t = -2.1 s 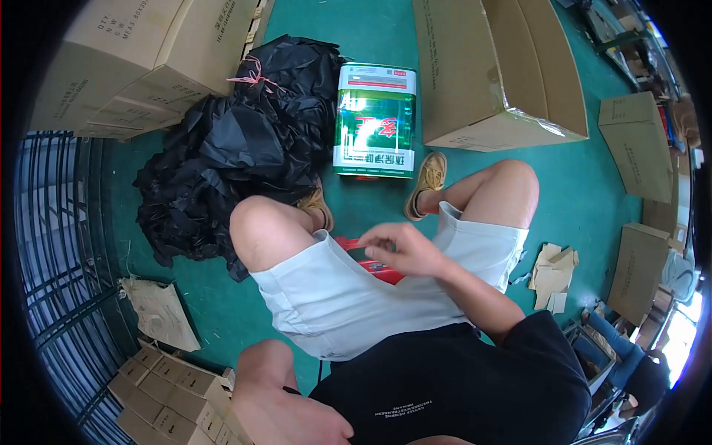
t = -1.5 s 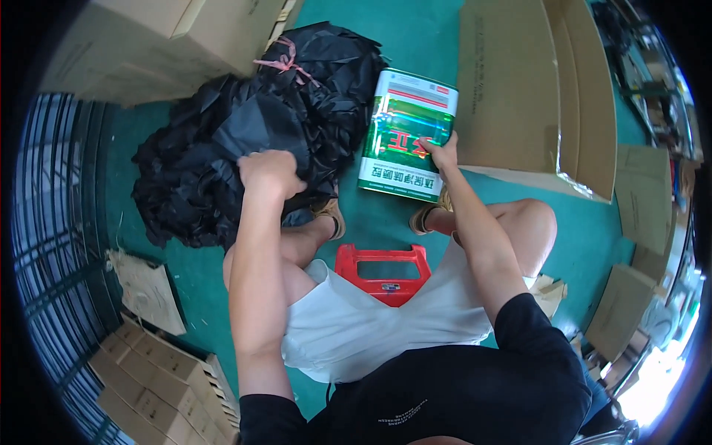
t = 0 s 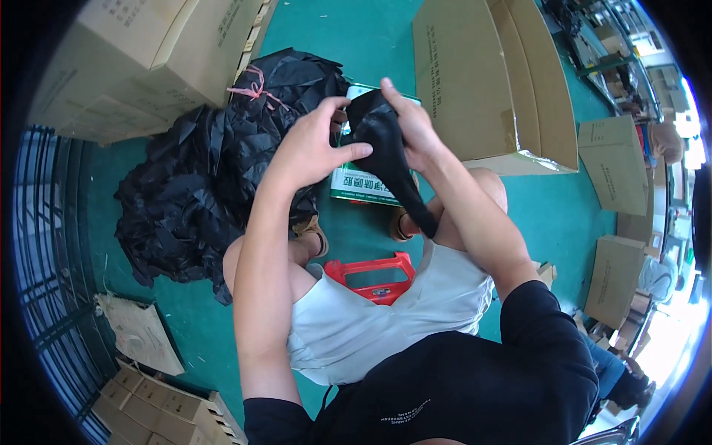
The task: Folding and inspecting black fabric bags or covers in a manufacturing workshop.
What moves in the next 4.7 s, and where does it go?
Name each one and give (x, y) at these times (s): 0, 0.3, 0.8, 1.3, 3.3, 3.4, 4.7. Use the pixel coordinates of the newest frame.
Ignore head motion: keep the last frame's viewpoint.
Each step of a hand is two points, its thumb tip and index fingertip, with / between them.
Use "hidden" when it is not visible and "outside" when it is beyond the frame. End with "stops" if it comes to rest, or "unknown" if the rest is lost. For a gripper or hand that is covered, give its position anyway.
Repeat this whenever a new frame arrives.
green metal tin can: (373, 156) (373, 156) (378, 146) (370, 174) (380, 185) stops
black fabric cover: (384, 150) (375, 154) (306, 97) (308, 100) (379, 128) (379, 128) (378, 102)
left hand: (368, 149)/(348, 104) (353, 128)/(346, 120) (282, 105)/(272, 100) (291, 103)/(280, 99) (336, 106)/(352, 81) (336, 105)/(353, 81) (337, 78)/(309, 65)
right hand: (387, 78)/(361, 100) (384, 87)/(374, 110) (356, 104)/(375, 85) (334, 141)/(347, 117) (428, 141)/(382, 123) (434, 135)/(382, 122) (396, 98)/(384, 104)

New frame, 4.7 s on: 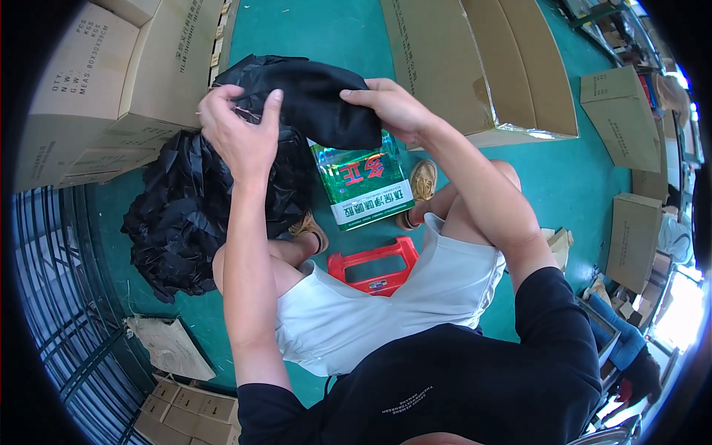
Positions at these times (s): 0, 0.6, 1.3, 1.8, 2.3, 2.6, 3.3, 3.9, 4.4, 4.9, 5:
black fabric cover: (323, 102) (321, 100) (328, 133) (321, 122) (344, 130) (352, 138) (341, 134) (345, 120) (348, 126) stops
left hand: (272, 91)/(238, 88) (347, 141)/(300, 73) (282, 109)/(288, 96) (241, 103)/(260, 100) (292, 105)/(300, 103) (308, 113)/(314, 116) (298, 117)/(288, 124) (316, 150)/(312, 152) (306, 161)/(315, 165) (332, 169)/(330, 170) (335, 165)/(333, 166)
right hand: (343, 93)/(335, 100) (358, 108)/(322, 94) (342, 129)/(340, 106) (371, 114)/(375, 105) (375, 87)/(374, 89) (382, 108)/(386, 108) (370, 96)/(375, 105) (393, 117)/(391, 119) (391, 121)/(395, 121) (388, 123)/(391, 119) (387, 125)/(388, 122)

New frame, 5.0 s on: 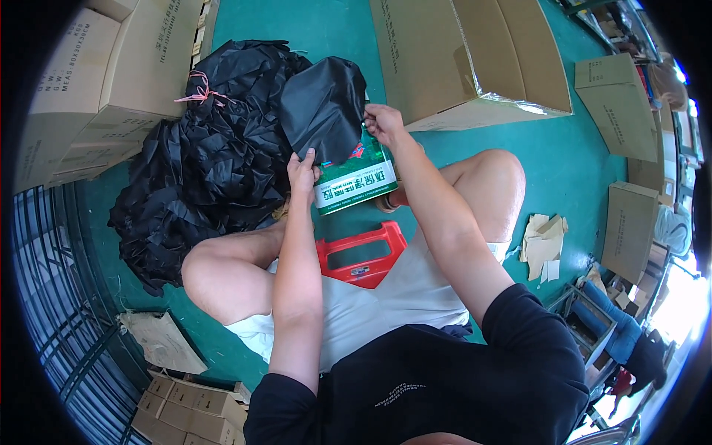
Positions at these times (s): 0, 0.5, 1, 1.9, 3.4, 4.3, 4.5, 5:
green metal tin can: (349, 161) (349, 161) (349, 161) (349, 161) (349, 161) (351, 170) (356, 194) (365, 221)
black fabric cover: (324, 109) (329, 113) (327, 109) (323, 111) (325, 108) (340, 133) (349, 165) (345, 158)
left hand: (313, 148)/(312, 149) (317, 158)/(314, 165) (312, 136)/(287, 122) (325, 133)/(292, 116) (312, 119)/(278, 105) (332, 161)/(297, 146) (332, 180)/(306, 175) (299, 135)/(291, 145)
right hand: (368, 106)/(369, 104) (368, 122)/(378, 123) (360, 126)/(368, 123) (365, 95)/(367, 93) (343, 91)/(365, 71) (361, 127)/(378, 128) (369, 154)/(387, 156) (362, 149)/(389, 137)

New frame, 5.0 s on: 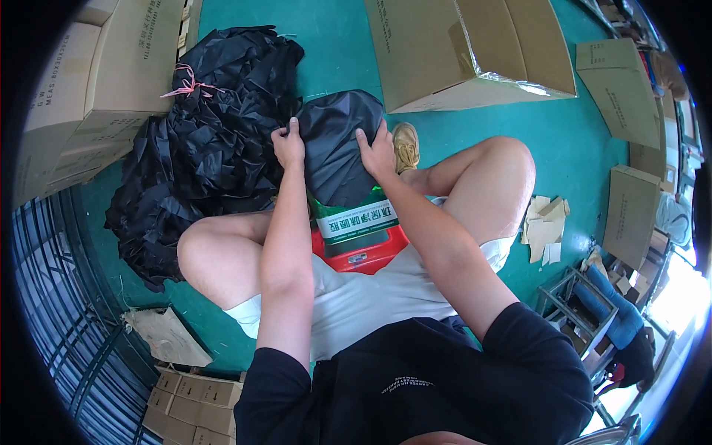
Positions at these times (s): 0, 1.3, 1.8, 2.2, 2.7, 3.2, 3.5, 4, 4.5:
black fabric cover: hidden hidden hidden hidden hidden (197, 82) (195, 105) (292, 123) (433, 47)
right hand: (358, 133)/(387, 120) (353, 148)/(374, 122) (348, 154)/(360, 131) (353, 125)/(365, 106) (333, 157)/(336, 142) (321, 168)/(326, 154) (359, 111)/(365, 99) (322, 106)/(320, 41) (484, 52)/(506, 14)

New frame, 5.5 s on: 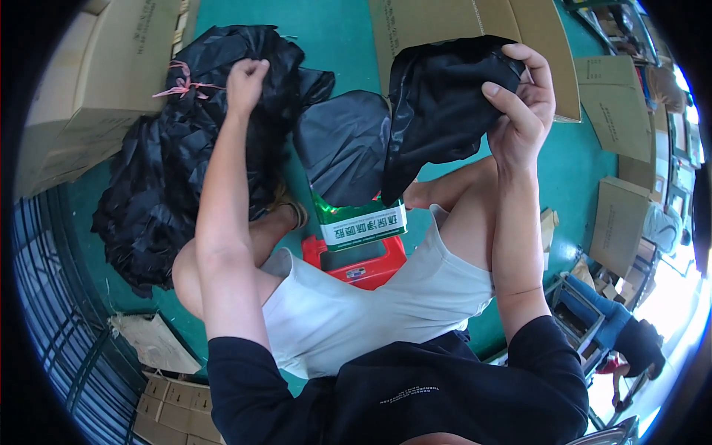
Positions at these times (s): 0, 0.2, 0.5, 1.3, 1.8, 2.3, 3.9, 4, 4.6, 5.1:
black fabric cover: (445, 102) (434, 117) (442, 123) (412, 114) (366, 131) (314, 81) (359, 51) (356, 53) (352, 83) (373, 76)
small black fabric scrap: (256, 53) (157, 55) (178, 97) (269, 226) stops
left hand: (271, 60)/(264, 65) (170, 65)/(153, 79) (187, 107)/(181, 102) (239, 72)/(242, 75) (361, 97)/(355, 78) (257, 60)/(291, 44) (206, 52)/(236, 30) (204, 54)/(232, 30) (213, 73)/(248, 47) (238, 65)/(277, 26)
right hand: (493, 87)/(510, 50) (474, 91)/(493, 51) (466, 83)/(480, 48) (432, 74)/(442, 36) (399, 59)/(388, 13) (428, 24)/(407, 11) (475, 33)/(469, 5) (473, 33)/(467, 5) (470, 60)/(431, 22) (465, 39)/(441, 19)

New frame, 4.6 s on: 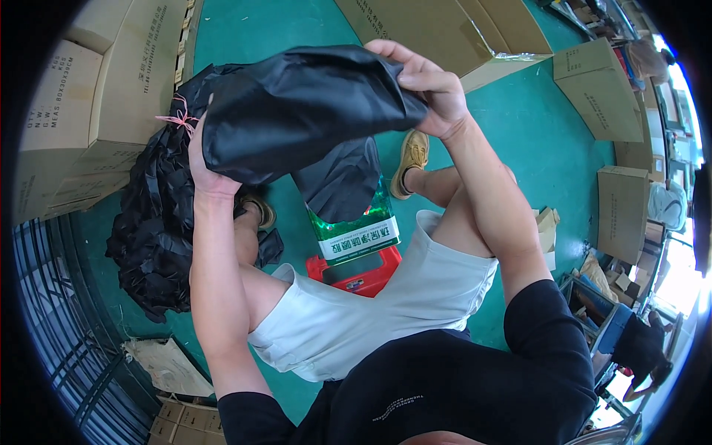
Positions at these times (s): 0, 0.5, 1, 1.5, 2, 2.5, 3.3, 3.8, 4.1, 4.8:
black fabric cover: (311, 111) (328, 103) (328, 132) (337, 172) (337, 159) (333, 166) (333, 161) (332, 162) (335, 160) (330, 166)
left hand: (204, 115)/(229, 92) (221, 108)/(248, 73) (245, 118)/(273, 107) (280, 149)/(295, 159) (292, 125)/(301, 127) (287, 134)/(287, 136) (307, 172)/(295, 185) (302, 182)/(297, 187) (302, 183)/(300, 187) (310, 146)/(274, 138)
right hand: (404, 73)/(369, 47) (403, 55)/(381, 42) (391, 88)/(365, 81) (397, 145)/(393, 140) (358, 109)/(358, 109) (352, 114)/(355, 114) (379, 134)/(378, 142) (371, 152)/(375, 154) (381, 156)/(383, 156) (345, 126)/(354, 114)

